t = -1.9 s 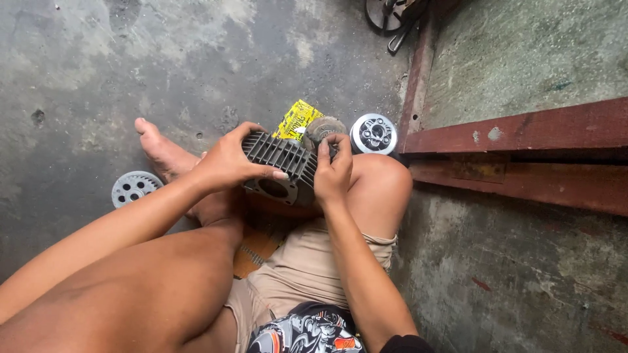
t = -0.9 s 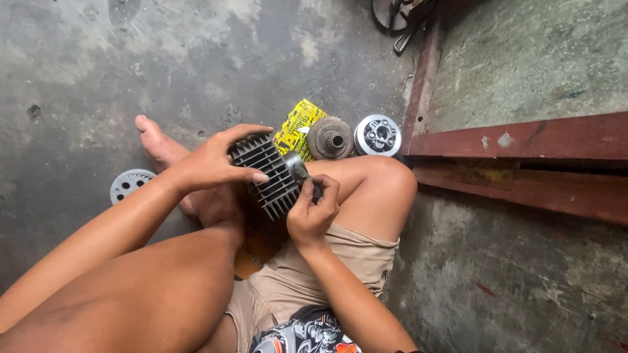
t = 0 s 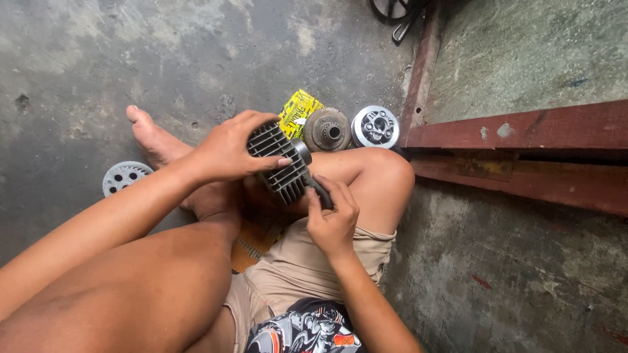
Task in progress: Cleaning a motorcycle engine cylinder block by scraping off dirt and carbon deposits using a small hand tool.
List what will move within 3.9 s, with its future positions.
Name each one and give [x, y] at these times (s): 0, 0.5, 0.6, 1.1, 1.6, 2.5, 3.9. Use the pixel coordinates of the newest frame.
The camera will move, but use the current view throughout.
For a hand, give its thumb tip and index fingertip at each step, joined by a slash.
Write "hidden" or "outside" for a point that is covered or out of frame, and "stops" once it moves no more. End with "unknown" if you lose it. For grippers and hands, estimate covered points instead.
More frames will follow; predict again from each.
small dark scraping tool: [320, 192] [320, 191] [304, 201] [342, 187] [310, 193] [306, 183] [316, 175]
left hand: [282, 164]/[276, 119] [285, 165]/[275, 122] [287, 165]/[276, 123] [295, 172]/[288, 125] [275, 137]/[287, 126] [272, 132]/[280, 120] [271, 134]/[277, 122]
right hand: [308, 188]/[312, 176] [308, 177]/[310, 178] [291, 188]/[293, 190] [327, 176]/[328, 177] [304, 189]/[303, 189] [300, 186]/[296, 177] [303, 174]/[302, 170]

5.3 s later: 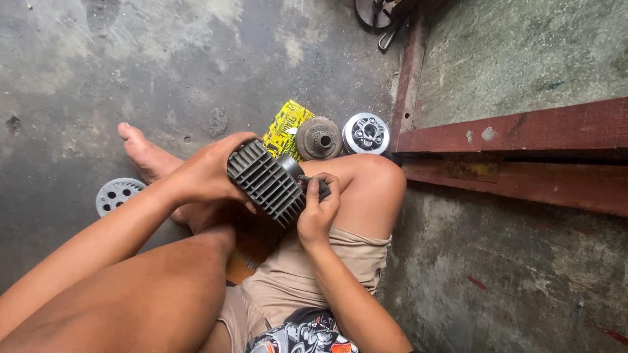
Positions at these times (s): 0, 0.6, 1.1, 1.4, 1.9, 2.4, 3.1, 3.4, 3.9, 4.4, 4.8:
finned engine cylinder block: [268, 182] [270, 188] [275, 187] [286, 191] [285, 192] [293, 193] [279, 198] [281, 198] [283, 210] stops
small dark scraping tool: [320, 187] [321, 181] [326, 164] [338, 178] [329, 176] [347, 180] [332, 183] [334, 183] [342, 189] [329, 201] [334, 192]
left hand: [248, 214]/[255, 141] [255, 211]/[256, 148] [262, 208]/[253, 152] [274, 217]/[270, 151] [284, 220]/[283, 160] [266, 213]/[275, 162] [262, 210]/[260, 167] [262, 211]/[261, 166] [266, 217]/[268, 179] [265, 219]/[271, 185] [267, 216]/[275, 180]
right hand: [315, 178]/[311, 181] [315, 171]/[312, 172] [313, 155]/[312, 156] [332, 168]/[329, 169] [325, 167]/[320, 169] [340, 171]/[339, 172] [325, 174]/[326, 175] [329, 173]/[328, 175] [340, 182]/[338, 181] [323, 195]/[321, 195] [329, 185]/[327, 184]

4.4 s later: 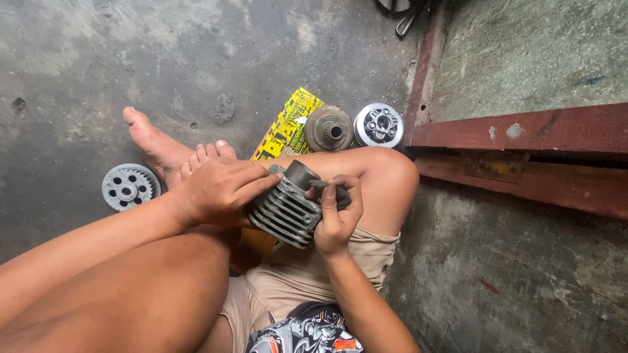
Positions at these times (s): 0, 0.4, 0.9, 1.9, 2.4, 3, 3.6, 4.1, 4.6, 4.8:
finned engine cylinder block: [286, 206] [289, 204] [308, 193] [307, 189] [289, 188] [278, 172] [265, 172] [259, 170] [253, 164] [253, 165]
small dark scraping tool: [336, 192] [341, 183] [367, 171] [361, 171] [344, 175] [330, 161] [316, 165] [323, 161] [312, 164] [312, 163]
left hand: [268, 209]/[276, 174] [271, 206]/[279, 169] [282, 213]/[293, 161] [273, 196]/[290, 185] [251, 193]/[263, 179] [242, 178]/[248, 149] [239, 191]/[238, 123] [251, 200]/[245, 130] [248, 188]/[241, 125] [249, 191]/[242, 128]
right hand: [330, 185]/[328, 185] [336, 175]/[334, 174] [365, 164]/[363, 161] [360, 161]/[358, 160] [338, 166]/[335, 165] [324, 152]/[322, 153] [301, 159]/[299, 160] [315, 155]/[314, 153] [302, 158]/[301, 157] [301, 156]/[300, 154]

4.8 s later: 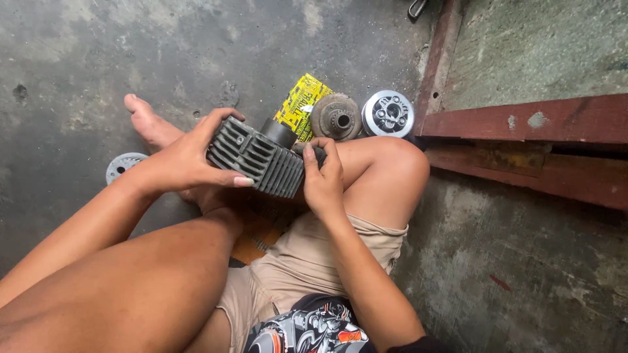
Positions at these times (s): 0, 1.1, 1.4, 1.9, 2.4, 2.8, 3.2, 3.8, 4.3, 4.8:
finned engine cylinder block: [255, 155] [265, 164] [267, 167] [286, 170] [293, 179] [289, 176] [280, 175] [262, 173] [256, 167] [256, 175]
small dark scraping tool: [317, 154] [316, 157] [331, 152] [352, 160] [357, 161] [349, 162] [335, 157] [326, 165] [317, 171] [316, 174]
left hand: [250, 183]/[244, 117] [257, 198]/[257, 131] [261, 197]/[250, 133] [253, 201]/[254, 138] [255, 192]/[262, 143] [252, 187]/[261, 140] [250, 186]/[256, 141] [239, 198]/[241, 140] [243, 210]/[237, 141] [250, 204]/[249, 150]
right hand: [306, 147]/[305, 145] [306, 151]/[305, 148] [324, 142]/[318, 142] [351, 152]/[349, 152] [362, 152]/[351, 155] [352, 154]/[343, 157] [336, 148]/[328, 151] [325, 155]/[316, 157] [313, 162]/[305, 168] [315, 167]/[305, 169]

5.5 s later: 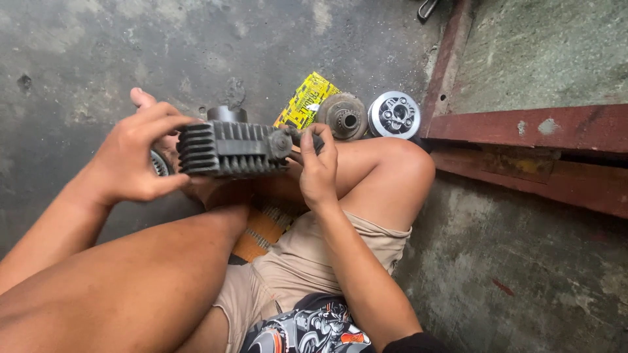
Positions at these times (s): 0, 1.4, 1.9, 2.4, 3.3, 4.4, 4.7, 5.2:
finned engine cylinder block: [233, 147] [235, 171] [228, 172] [226, 168] [225, 151] [241, 163] [229, 160] [231, 172]
small dark scraping tool: [309, 140] [298, 141] [295, 152] [296, 151] [290, 161] [293, 187] [279, 190] [274, 203]
left hand: [182, 175]/[196, 128] [228, 206]/[205, 152] [203, 141]/[196, 156] [204, 144]/[200, 150] [193, 105]/[214, 94] [234, 116]/[253, 116] [230, 110]/[253, 110] [264, 127]/[260, 134]
right hand: [307, 135]/[303, 134] [293, 134]/[289, 133] [286, 145]/[282, 149] [288, 143]/[282, 149] [284, 154]/[281, 154] [288, 182]/[285, 182] [270, 187]/[268, 186] [268, 196]/[264, 197]

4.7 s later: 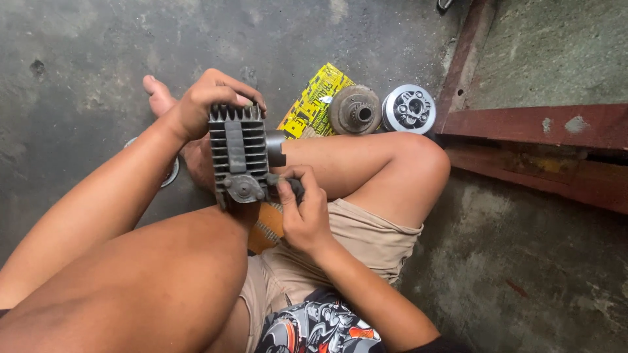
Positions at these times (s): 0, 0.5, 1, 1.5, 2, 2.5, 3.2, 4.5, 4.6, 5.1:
finned engine cylinder block: [241, 155] [243, 168] [251, 171] [251, 166] [255, 165] [255, 172] [254, 176] [257, 171] stops
small dark scraping tool: [291, 186] [287, 200] [296, 185] [281, 187] [279, 180] [284, 191] [282, 192] [306, 188] [298, 189] [289, 183]
left hand: [244, 104]/[266, 105] [278, 122]/[272, 129] [277, 117]/[271, 134] [276, 116]/[275, 126] [283, 112]/[272, 122] [284, 122]/[270, 131] [285, 124]/[274, 130] [281, 120]/[269, 128] [281, 117]/[268, 128] [280, 115]/[268, 124]
right hand: [282, 183]/[280, 182] [281, 192]/[276, 193] [285, 183]/[285, 172] [265, 178]/[266, 173] [264, 167]/[262, 165] [271, 177]/[267, 172] [274, 175]/[261, 180] [298, 179]/[290, 175] [293, 179]/[284, 177] [288, 171]/[279, 171]

